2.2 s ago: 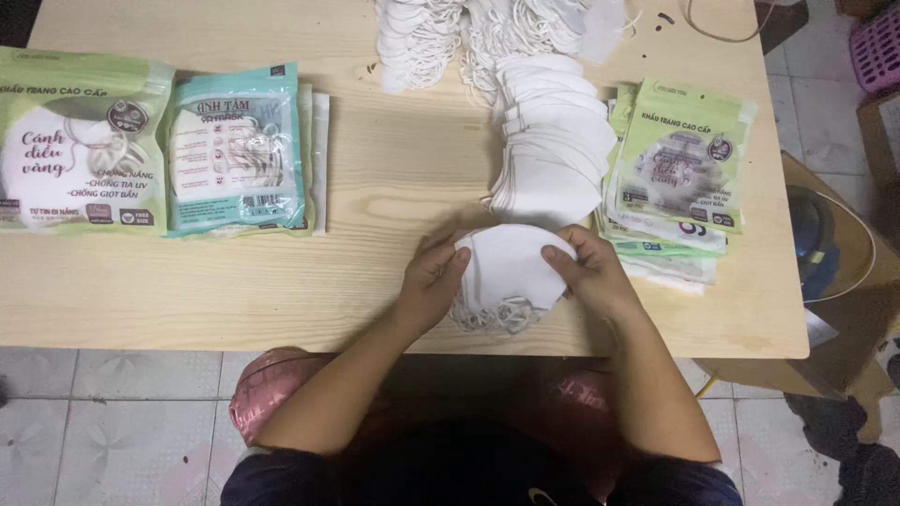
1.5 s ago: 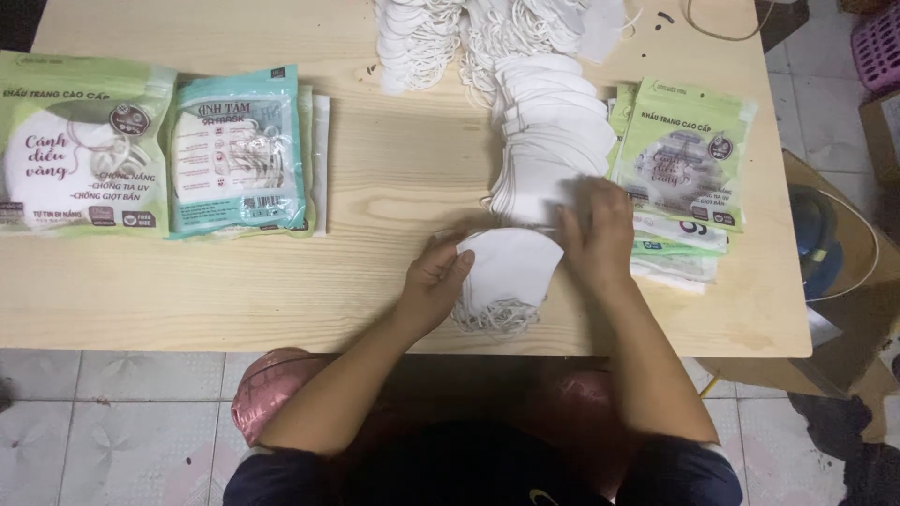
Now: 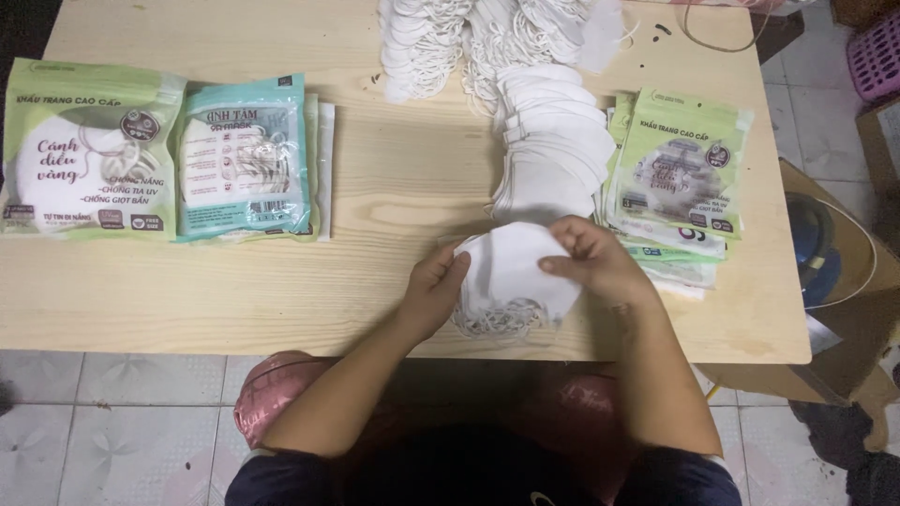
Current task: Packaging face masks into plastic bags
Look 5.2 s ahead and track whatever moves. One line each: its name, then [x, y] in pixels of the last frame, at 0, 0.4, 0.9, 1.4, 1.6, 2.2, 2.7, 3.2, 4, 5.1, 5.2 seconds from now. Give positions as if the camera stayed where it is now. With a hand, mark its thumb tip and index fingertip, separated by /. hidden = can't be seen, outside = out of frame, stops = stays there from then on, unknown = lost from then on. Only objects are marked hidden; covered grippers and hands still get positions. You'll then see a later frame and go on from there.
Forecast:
stack of white face masks: [498, 281] [500, 285] [505, 285] [504, 282] [502, 282] [503, 288] [500, 301] [510, 288] [491, 274] stops
white face mask: hidden [543, 198] [543, 198] [555, 192] [582, 226] [519, 281] hidden hidden hidden hidden hidden
white face mask: hidden hidden hidden hidden hidden hidden hidden [540, 212] [569, 246] hidden hidden
left hand: [463, 254]/[476, 238] [472, 260]/[483, 244] [471, 257]/[483, 241] [470, 254]/[483, 240] [468, 255]/[480, 240] [475, 261]/[485, 250] [482, 273]/[491, 265] [474, 263]/[480, 250] [462, 251]/[470, 239] stops
right hand: [546, 267]/[543, 243] [520, 271]/[521, 249] [558, 213]/[581, 175] [597, 191]/[601, 195] [613, 206]/[625, 197] [538, 256]/[539, 252] [509, 275]/[501, 233] [545, 223]/[569, 177] [600, 215]/[607, 206] [554, 219]/[559, 203] [549, 220]/[555, 207]

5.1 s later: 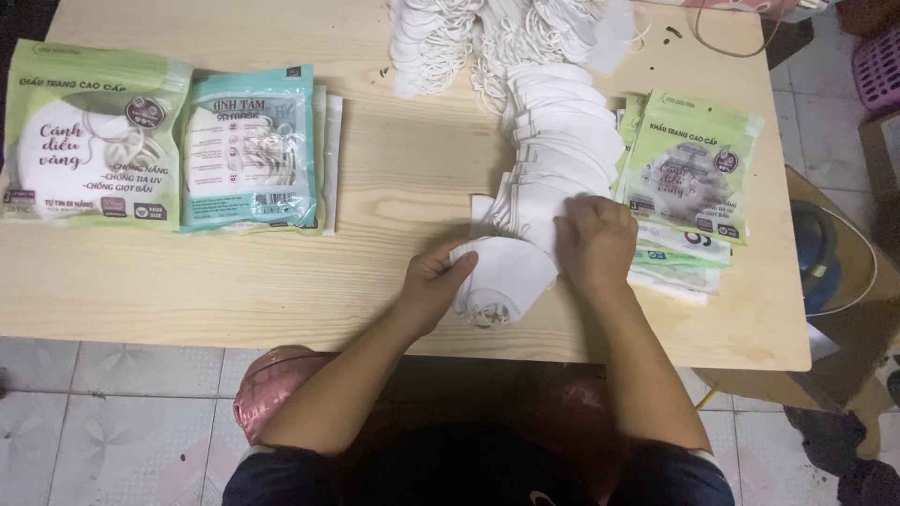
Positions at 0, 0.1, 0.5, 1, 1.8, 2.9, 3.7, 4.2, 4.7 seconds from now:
stack of white face masks: [502, 278] [503, 278] [505, 281] [496, 276] [490, 286] [483, 278] [481, 276] [493, 291] [493, 285]
white face mask: [546, 215] [546, 215] [546, 215] [548, 227] [503, 284] hidden hidden hidden hidden
white face mask: hidden hidden hidden hidden hidden [552, 217] [564, 232] [503, 292] hidden
left hand: [474, 254]/[480, 243] [475, 253]/[480, 241] [473, 257]/[477, 243] [463, 251]/[470, 238] [466, 260]/[473, 246] [464, 261]/[475, 249] [466, 258]/[474, 246] [483, 265]/[490, 264] [471, 256]/[481, 256]
right hand: [563, 220]/[568, 204] [557, 222]/[563, 208] [562, 223]/[570, 200] [572, 215]/[575, 212] [522, 260]/[524, 252] [528, 240]/[537, 221] [590, 221]/[593, 215] [504, 271]/[509, 269] [549, 229]/[568, 209]

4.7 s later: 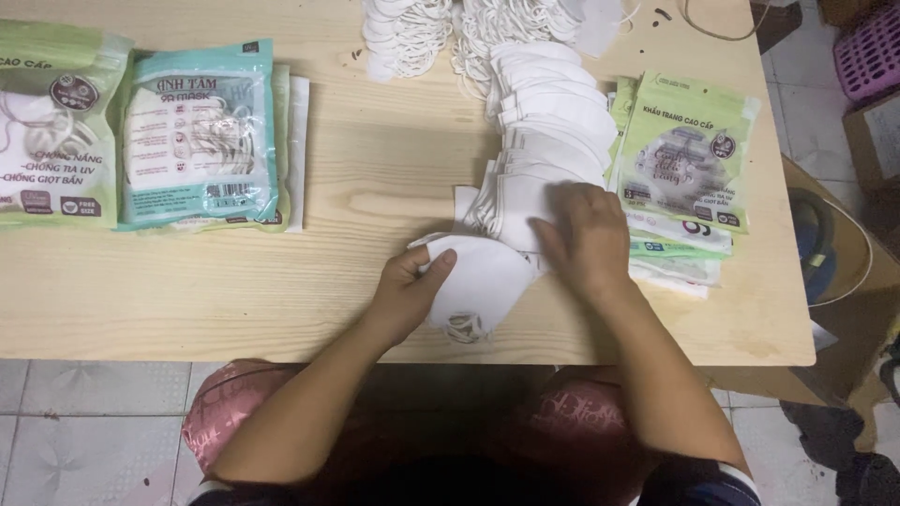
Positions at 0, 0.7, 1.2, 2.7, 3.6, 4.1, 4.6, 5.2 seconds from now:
white face mask: hidden hidden hidden [531, 209] [569, 212] [502, 282] hidden hidden
right hand: [535, 220]/[555, 197] [542, 224]/[561, 190] [542, 219]/[558, 206] [537, 223]/[551, 193] [601, 203]/[612, 196] [508, 262]/[514, 257] [509, 239]/[517, 225] [545, 210]/[568, 201]

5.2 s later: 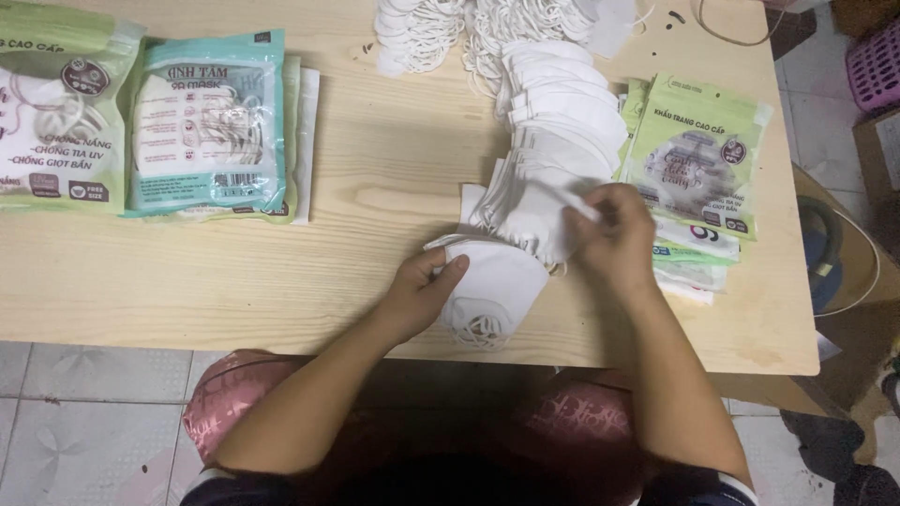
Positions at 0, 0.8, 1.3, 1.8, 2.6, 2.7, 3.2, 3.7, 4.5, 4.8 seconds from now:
white face mask: [550, 219] [510, 285] hidden hidden hidden hidden hidden hidden hidden hidden
white face mask: hidden hidden [549, 209] [549, 209] [510, 280] [506, 284] hidden hidden hidden hidden
white face mask: hidden hidden hidden hidden hidden hidden [546, 202] [546, 202] [551, 211] [582, 221]
left hand: [453, 262]/[465, 261] [466, 259]/[481, 258] [467, 257]/[483, 262] [465, 258]/[480, 259] [463, 257]/[479, 253] [463, 259]/[480, 258] [463, 260]/[481, 259] [465, 259]/[479, 254] stops
right hand: [552, 209]/[576, 201] [519, 274]/[519, 248] [543, 217]/[561, 191] [571, 210]/[582, 181] [526, 247]/[527, 239] [521, 251]/[523, 241] [550, 214]/[558, 200] [554, 218]/[571, 190] [576, 203]/[580, 198] [628, 208]/[654, 189]

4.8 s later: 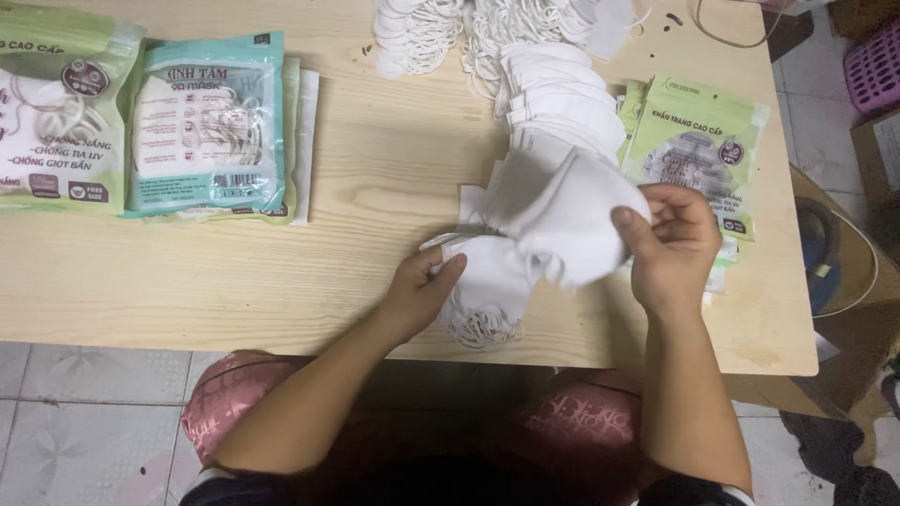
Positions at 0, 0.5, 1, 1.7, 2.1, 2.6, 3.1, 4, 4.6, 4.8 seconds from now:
white face mask: [579, 221] [515, 283] [511, 289] [520, 288] [505, 288] hidden hidden hidden hidden hidden
white face mask: hidden hidden hidden hidden hidden [552, 202] [552, 202] [524, 261] hidden hidden
left hand: [459, 257]/[472, 250] [456, 256]/[474, 249] [463, 262]/[478, 261] [459, 257]/[479, 256] [471, 263]/[482, 251] [457, 257]/[455, 217] [477, 280]/[480, 232] [466, 268]/[474, 247] [444, 262]/[455, 253] [446, 264]/[457, 254]
right hand: [625, 208]/[651, 189] [532, 258]/[537, 245] [519, 263]/[526, 248] [530, 258]/[533, 247] [518, 258]/[522, 250] [492, 282]/[492, 229] [558, 212]/[580, 184] [548, 236]/[548, 233] [536, 231]/[544, 223] [554, 218]/[579, 187]

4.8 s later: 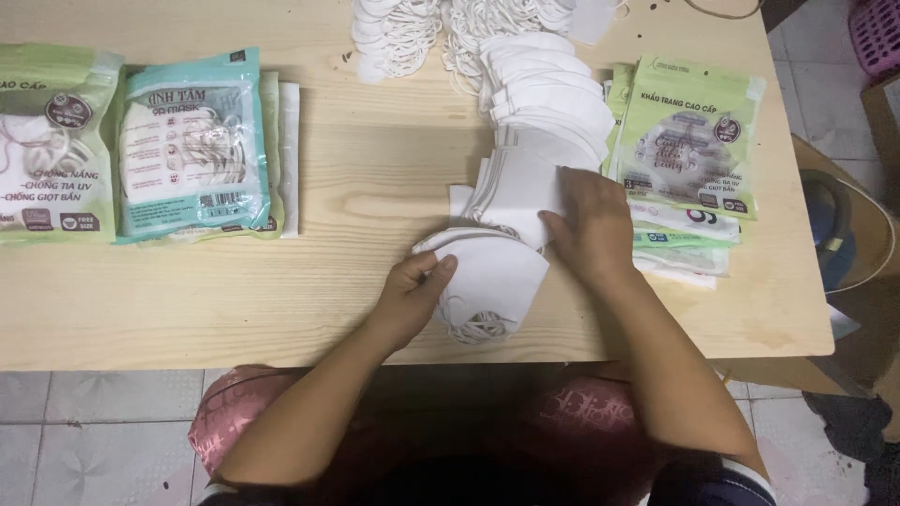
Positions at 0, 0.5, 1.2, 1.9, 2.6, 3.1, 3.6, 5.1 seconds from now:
white face mask: [527, 194] [527, 194] [525, 212] [502, 285] hidden hidden hidden hidden
left hand: [439, 266]/[450, 255] [439, 265]/[452, 256] [442, 263]/[454, 255] [450, 261]/[470, 258] [444, 268]/[462, 264] stops
right hand: [543, 212]/[566, 178] [548, 215]/[562, 172] [548, 201]/[549, 192] [503, 260]/[506, 254] [518, 216]/[534, 187] [537, 221]/[559, 166] [542, 212]/[554, 198] [539, 219]/[562, 172]

